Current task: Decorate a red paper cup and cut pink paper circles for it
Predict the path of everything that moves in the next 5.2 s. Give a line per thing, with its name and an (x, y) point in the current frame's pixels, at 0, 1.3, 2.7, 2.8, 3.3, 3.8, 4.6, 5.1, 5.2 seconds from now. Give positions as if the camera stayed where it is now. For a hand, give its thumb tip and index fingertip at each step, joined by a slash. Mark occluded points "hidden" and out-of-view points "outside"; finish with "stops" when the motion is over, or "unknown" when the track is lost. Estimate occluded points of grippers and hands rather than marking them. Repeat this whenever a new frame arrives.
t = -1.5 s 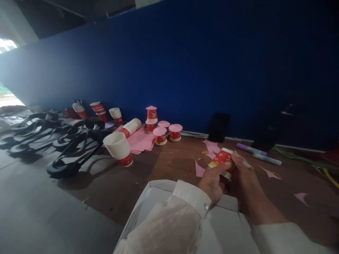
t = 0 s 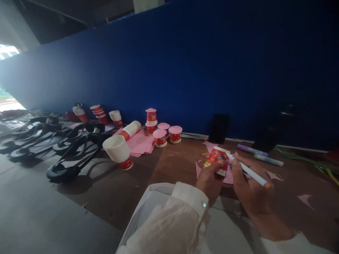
white marker with orange end: (249, 170) (246, 170) (242, 169) (242, 169) (241, 170) (240, 170) (240, 170) (246, 170) (246, 170)
left hand: (224, 160)/(221, 156) (227, 160)/(222, 156) (223, 160)/(220, 158) (222, 160)/(219, 158) (221, 160)/(218, 157) (220, 159)/(218, 157) (219, 159)/(217, 158) (218, 159)/(214, 157) (218, 159)/(214, 156)
right hand: (235, 161)/(232, 157) (232, 161)/(230, 158) (229, 161)/(228, 159) (229, 161)/(228, 159) (228, 162)/(227, 159) (228, 162)/(227, 160) (227, 162)/(225, 161) (231, 161)/(229, 158) (233, 160)/(231, 157)

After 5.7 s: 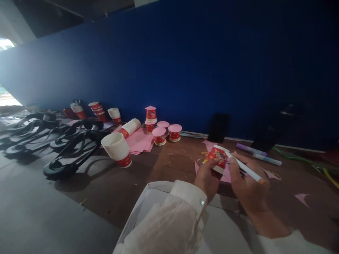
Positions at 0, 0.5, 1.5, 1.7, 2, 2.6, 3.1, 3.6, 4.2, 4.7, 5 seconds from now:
white marker with orange end: (245, 168) (244, 168) (243, 167) (244, 168) (243, 168) (243, 168) (243, 167) (243, 168) (250, 170) (236, 164) (237, 164)
left hand: (220, 158)/(215, 155) (221, 159)/(218, 155) (218, 158)/(216, 155) (217, 157)/(216, 155) (216, 157)/(213, 156) (214, 157)/(213, 154) (213, 156)/(213, 154) (212, 156)/(212, 154) (212, 155)/(211, 153) (215, 157)/(215, 155) (226, 158)/(224, 158)
right hand: (231, 159)/(231, 155) (232, 159)/(230, 154) (231, 159)/(229, 155) (231, 159)/(229, 155) (230, 159)/(229, 155) (230, 159)/(228, 156) (230, 159)/(228, 156) (230, 160)/(228, 156) (238, 157)/(235, 151) (220, 157)/(222, 151) (221, 157)/(221, 153)

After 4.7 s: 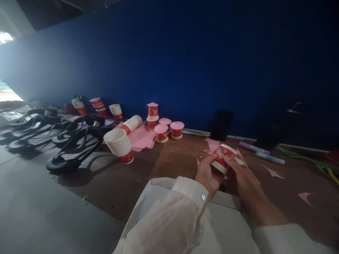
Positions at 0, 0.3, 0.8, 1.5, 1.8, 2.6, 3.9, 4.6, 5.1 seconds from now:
red and white paper cup: (224, 157) (224, 157) (216, 153) stops
white marker with orange end: (239, 162) (241, 162) (252, 161) (249, 164) (249, 164) (247, 164) (246, 165) (250, 166) (246, 167)
left hand: (219, 154)/(218, 153) (230, 156)/(228, 156) (220, 154)/(214, 153) (222, 154)/(217, 152) (222, 154)/(217, 153) (223, 154)/(217, 153) (221, 154)/(214, 152) (223, 153)/(216, 152) (227, 155)/(219, 153)
right hand: (224, 155)/(226, 149) (224, 155)/(224, 151) (242, 158)/(239, 148) (236, 157)/(232, 152) (236, 157)/(232, 152) (235, 157)/(230, 154) (234, 158)/(228, 156) (235, 159)/(231, 154) (232, 160)/(228, 156)

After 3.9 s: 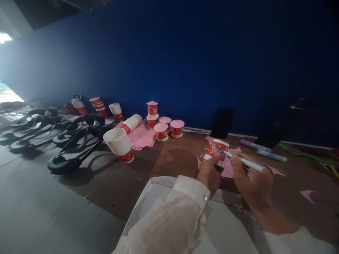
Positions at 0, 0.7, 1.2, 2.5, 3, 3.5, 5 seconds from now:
left hand: (222, 152)/(215, 150) (224, 151)/(217, 150) (228, 153)/(220, 151) (229, 153)/(222, 152) (228, 153)/(221, 152) (226, 152)/(220, 151) (222, 151)/(216, 150)

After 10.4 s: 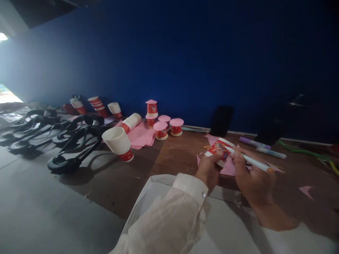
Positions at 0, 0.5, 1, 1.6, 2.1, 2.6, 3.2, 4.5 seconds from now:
red and white paper cup: (220, 150) (219, 150) (218, 150) (218, 150) (217, 149) (217, 148) (218, 148) (219, 140)
white marker with orange end: (250, 159) (250, 159) (250, 159) (250, 159) (253, 161) (249, 159) (243, 159) (241, 150)
left hand: (225, 151)/(217, 148) (224, 150)/(218, 149) (221, 149)/(217, 148) (220, 149)/(217, 147) (219, 149)/(216, 147) (221, 147)/(218, 147) (221, 148)/(219, 146) (219, 140)/(220, 141)
right hand: (236, 152)/(231, 149) (236, 152)/(231, 149) (236, 152)/(231, 149) (236, 152)/(231, 149) (239, 153)/(235, 147) (242, 150)/(238, 144) (235, 152)/(235, 145) (231, 147)/(234, 140)

